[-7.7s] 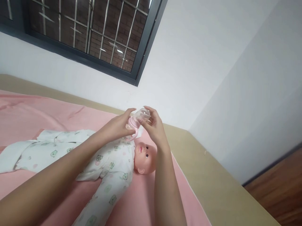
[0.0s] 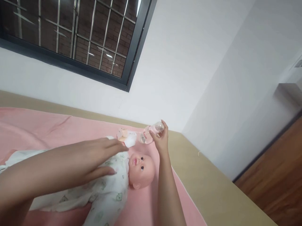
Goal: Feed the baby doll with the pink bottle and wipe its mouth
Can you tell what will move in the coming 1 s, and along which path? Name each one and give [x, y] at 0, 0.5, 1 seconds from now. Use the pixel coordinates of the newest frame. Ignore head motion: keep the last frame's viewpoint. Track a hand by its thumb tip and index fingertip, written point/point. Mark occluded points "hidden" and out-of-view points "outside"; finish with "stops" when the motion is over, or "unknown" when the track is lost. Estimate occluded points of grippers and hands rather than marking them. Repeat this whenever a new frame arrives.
pink baby bottle: [148, 136] [123, 135] [112, 131]
clear bottle cap: [159, 127] [134, 123] [150, 126]
right hand: [151, 132]/[161, 122] [120, 133]/[138, 111] [146, 129]/[159, 118]

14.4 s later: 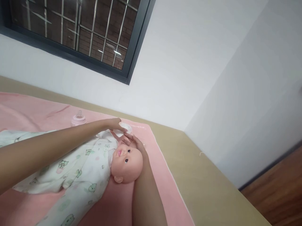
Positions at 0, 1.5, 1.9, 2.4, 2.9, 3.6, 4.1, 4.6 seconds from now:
white wipe: hidden [110, 142] [105, 153] [104, 150] [107, 148] [111, 145] [112, 149] [113, 146]

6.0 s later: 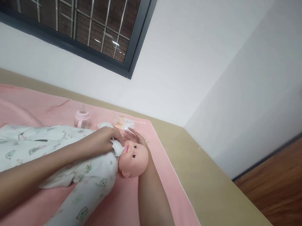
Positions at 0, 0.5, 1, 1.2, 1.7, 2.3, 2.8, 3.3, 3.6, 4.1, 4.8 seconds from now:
white wipe: [117, 147] [119, 145] [122, 149] [122, 150] [124, 147] [116, 129] [117, 125] stops
left hand: [109, 146]/[123, 148] [109, 143]/[124, 145] [112, 147]/[129, 149] [111, 146]/[129, 149] [112, 145]/[129, 145] [120, 133]/[120, 125] [111, 119]/[110, 108] [81, 93]/[82, 89] [78, 96]/[76, 92] [86, 122]/[85, 114] [86, 115]/[87, 105]
right hand: [134, 131]/[130, 129] [135, 132]/[130, 128] [135, 131]/[130, 128] [135, 131]/[130, 128] [135, 132]/[130, 128] [140, 129]/[133, 129] [138, 127]/[134, 126] unknown

